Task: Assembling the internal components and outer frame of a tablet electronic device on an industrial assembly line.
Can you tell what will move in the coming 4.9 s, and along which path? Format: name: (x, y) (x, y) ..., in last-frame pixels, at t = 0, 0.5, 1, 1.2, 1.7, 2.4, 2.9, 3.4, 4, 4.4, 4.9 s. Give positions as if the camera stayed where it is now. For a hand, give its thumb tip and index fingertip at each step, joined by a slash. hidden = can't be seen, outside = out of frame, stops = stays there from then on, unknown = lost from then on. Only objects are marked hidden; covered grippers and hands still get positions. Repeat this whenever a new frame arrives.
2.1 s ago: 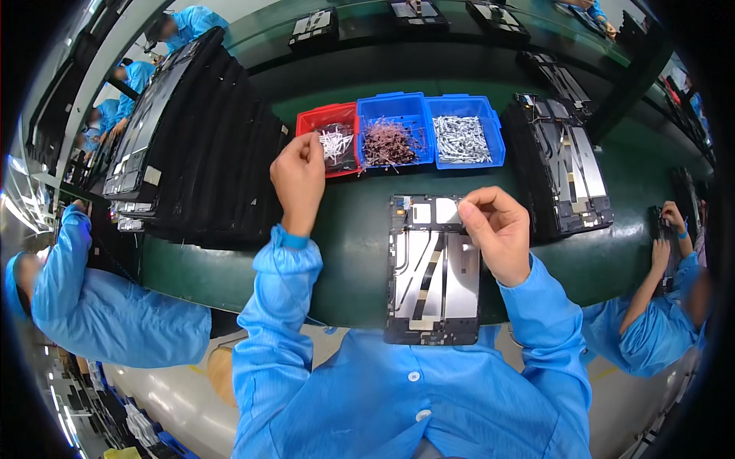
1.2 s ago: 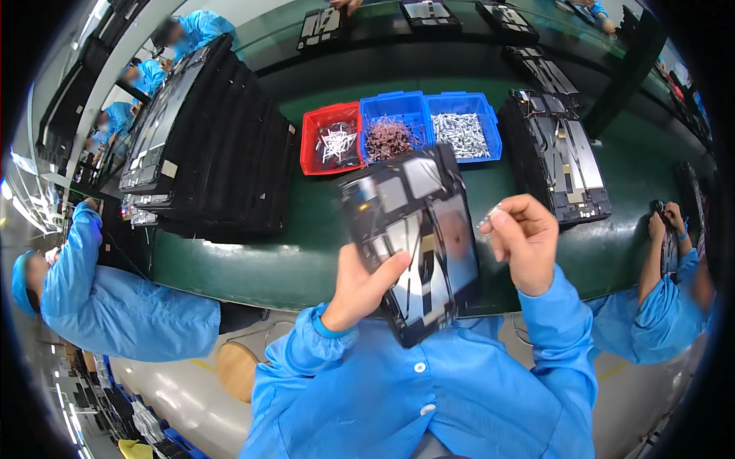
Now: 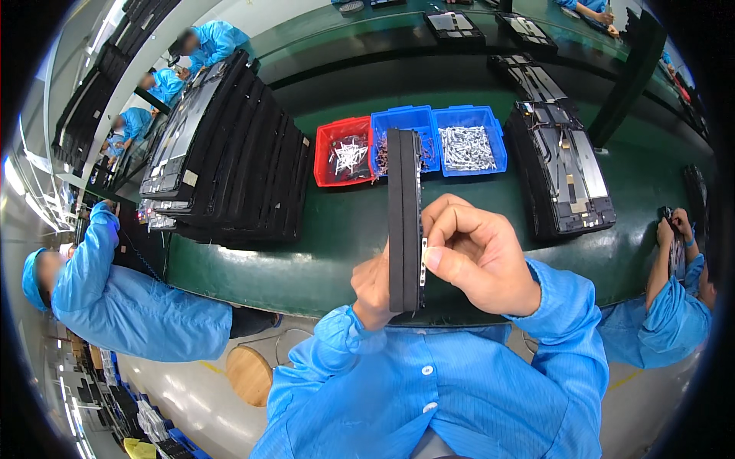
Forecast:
open tablet assembly on black foam: (404, 220) (407, 224) (411, 223) (414, 223) (383, 214) (575, 164) (569, 162) stops
open tablet assembly on black foam: (531, 79) (531, 79) (531, 79) (531, 79) (531, 79) (531, 79) (531, 79) (452, 58) (478, 237) (476, 263) (457, 263)
small pink button piece: hidden hidden hidden hidden hidden hidden hidden hidden hidden (404, 176) (411, 213)
left hand: (411, 264)/(405, 233) (412, 259)/(401, 226) (416, 256)/(398, 225) (419, 259)/(399, 226) (395, 259)/(387, 240) (465, 246)/(461, 227) (449, 254)/(451, 246) (435, 231)/(437, 219) (383, 183)/(384, 168) (398, 179)/(394, 175) (367, 157)/(368, 155)
right hand: (429, 260)/(437, 259) (429, 263)/(438, 265) (432, 251)/(435, 249) (432, 252)/(435, 241) (471, 240)/(477, 191) (613, 172)/(608, 161) (471, 75)/(495, 44) (464, 78)/(472, 81) (502, 337)/(546, 223) (465, 333)/(517, 268) (473, 296)/(516, 252)

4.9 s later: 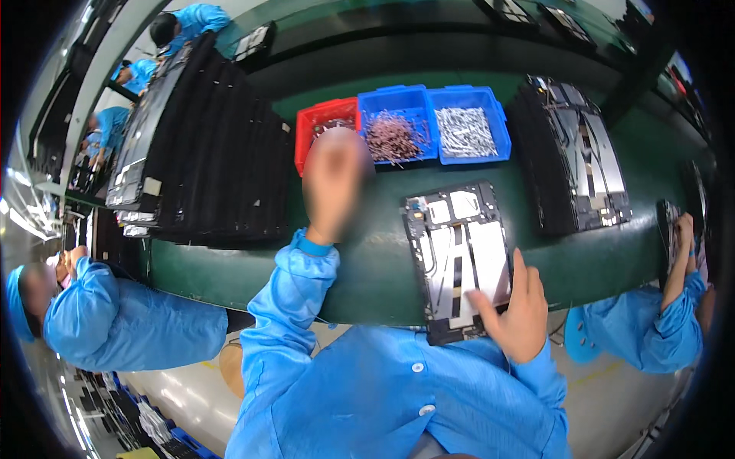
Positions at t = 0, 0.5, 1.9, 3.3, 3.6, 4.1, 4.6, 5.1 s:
small pink button piece: (408, 207) (416, 251) (422, 245) (411, 241) (411, 242) (412, 243) hidden hidden
left hand: (358, 144)/(359, 141) (411, 256)/(416, 251) (404, 250)/(413, 239) (406, 242)/(401, 242) (406, 242)/(401, 243) (403, 245)/(400, 243) (413, 242)/(405, 237) (409, 230)/(406, 229)
right hand: (476, 296)/(522, 250) (471, 216)/(480, 181) (433, 261)/(431, 246) (425, 247)/(424, 240) (425, 248)/(424, 241) (427, 248)/(431, 244) (447, 195)/(450, 193) (465, 147)/(470, 147)

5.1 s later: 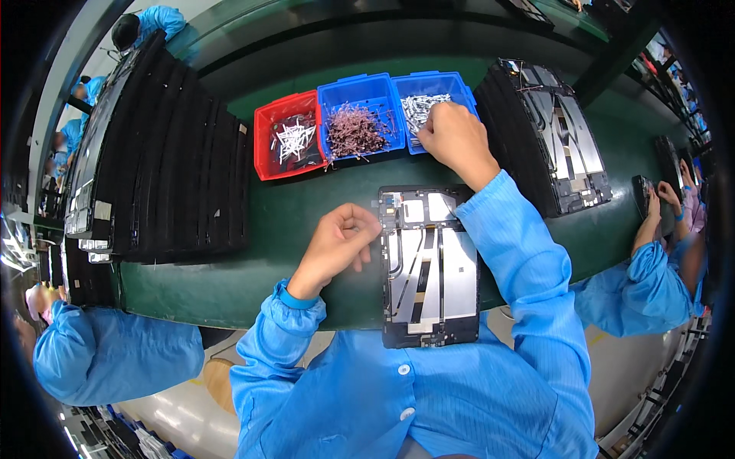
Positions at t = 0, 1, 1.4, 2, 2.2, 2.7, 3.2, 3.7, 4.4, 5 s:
open tablet assembly on black foam: (430, 266) (430, 266) (430, 266) (429, 273) (430, 271) (378, 211) (351, 211) (354, 218) (357, 217) (361, 213)
white side button strip: hidden (393, 210) (428, 209) (451, 235) (454, 231) (419, 293) (392, 289) (391, 300) (395, 304) (406, 296)
left hand: (377, 226)/(373, 225) (378, 199)/(388, 214) (277, 142)/(274, 136) (414, 255)/(410, 246) (419, 260)/(419, 248) (374, 259)/(359, 264) (376, 258)/(349, 250) (379, 263)/(353, 256) (391, 268)/(349, 244) (369, 253)/(350, 247)
right hand: (429, 134)/(434, 133) (405, 221)/(404, 210) (432, 212)/(432, 209) (452, 239)/(456, 237) (461, 232)/(462, 229) (434, 286)/(433, 286) (401, 283)/(404, 282) (395, 298)/(401, 293) (404, 301)/(409, 298) (400, 284)/(403, 267)

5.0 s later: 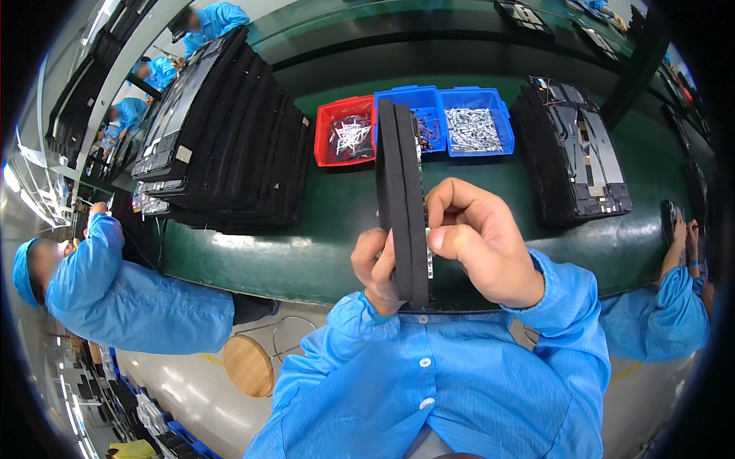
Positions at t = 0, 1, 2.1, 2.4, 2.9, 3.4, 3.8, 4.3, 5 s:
open tablet assembly on black foam: (403, 203) (423, 200) (583, 146) stops
left hand: (406, 239)/(390, 231) (407, 231)/(389, 203) (585, 243)/(545, 149) (592, 225)/(555, 153) (594, 221)/(555, 151) (493, 221)/(494, 187) (480, 222)/(479, 221) (487, 231)/(484, 231) (478, 221)/(475, 221)
right hand: (426, 243)/(429, 227) (478, 228)/(480, 179) (619, 145)/(621, 135) (621, 141)/(611, 138) (612, 146)/(608, 140) (615, 216)/(597, 219) (595, 252)/(590, 258) (598, 257)/(592, 265) (592, 257)/(588, 265)

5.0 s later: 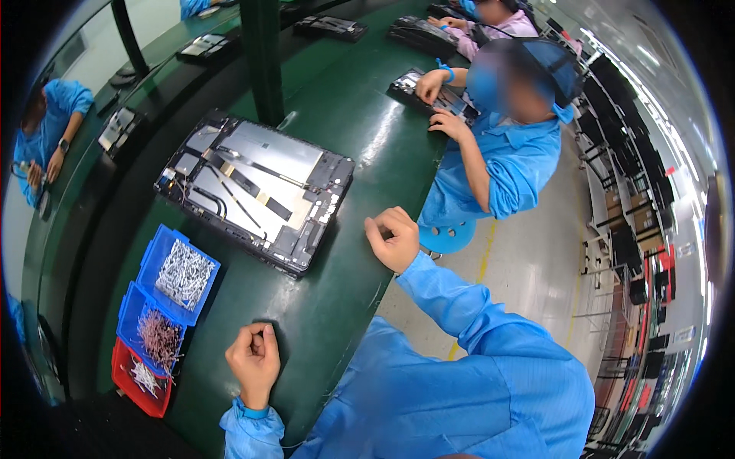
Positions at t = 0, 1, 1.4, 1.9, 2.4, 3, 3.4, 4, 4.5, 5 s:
open tablet assembly on black foam: (331, 28) (331, 28) (331, 28) (331, 28) (331, 28) (331, 28) (331, 28) (312, 50) (337, 77) (382, 133)
left hand: (267, 327)/(265, 329) (280, 325)/(278, 331) (282, 327)/(281, 332) (286, 329)/(284, 331) (283, 329)/(284, 327) (286, 332)/(285, 328) (284, 331)/(284, 328) (292, 349)/(283, 340) (288, 338)/(281, 332) (285, 340)/(284, 340)
right hand: (370, 221)/(375, 230) (370, 215)/(377, 223) (374, 217)/(380, 225) (376, 219)/(381, 224) (379, 221)/(386, 228) (374, 216)/(382, 223) (346, 98)/(346, 98) (291, 50)/(296, 59) (289, 53)/(286, 64) (391, 173)/(397, 165)

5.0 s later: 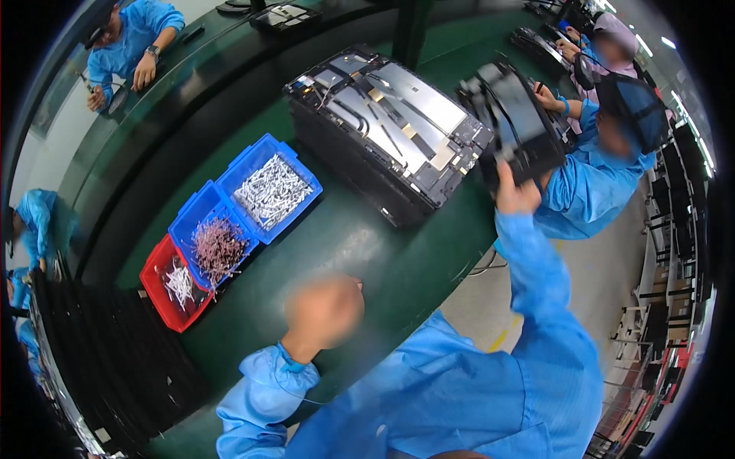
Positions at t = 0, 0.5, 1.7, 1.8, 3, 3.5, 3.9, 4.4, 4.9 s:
open tablet assembly on black foam: (514, 120) (369, 279) (327, 329) (326, 323) (332, 322) stops
small pink button piece: hidden hidden hidden hidden (209, 234) (217, 253) (274, 308) (275, 318) (274, 322)
left hand: (357, 287)/(357, 286) (368, 384)/(354, 334) (368, 400)/(306, 367) (363, 398)/(306, 367) (205, 238)/(202, 238) (213, 262)/(214, 258) (271, 310)/(265, 306) (265, 328)/(248, 310) (272, 326)/(273, 323)
right hand: (500, 165)/(506, 159) (480, 347)/(475, 298) (309, 264)/(318, 245) (306, 258)/(319, 240) (319, 207)/(318, 233) (312, 228)/(310, 215) (286, 310)/(285, 303) (286, 317)/(281, 313) (287, 320)/(284, 314)

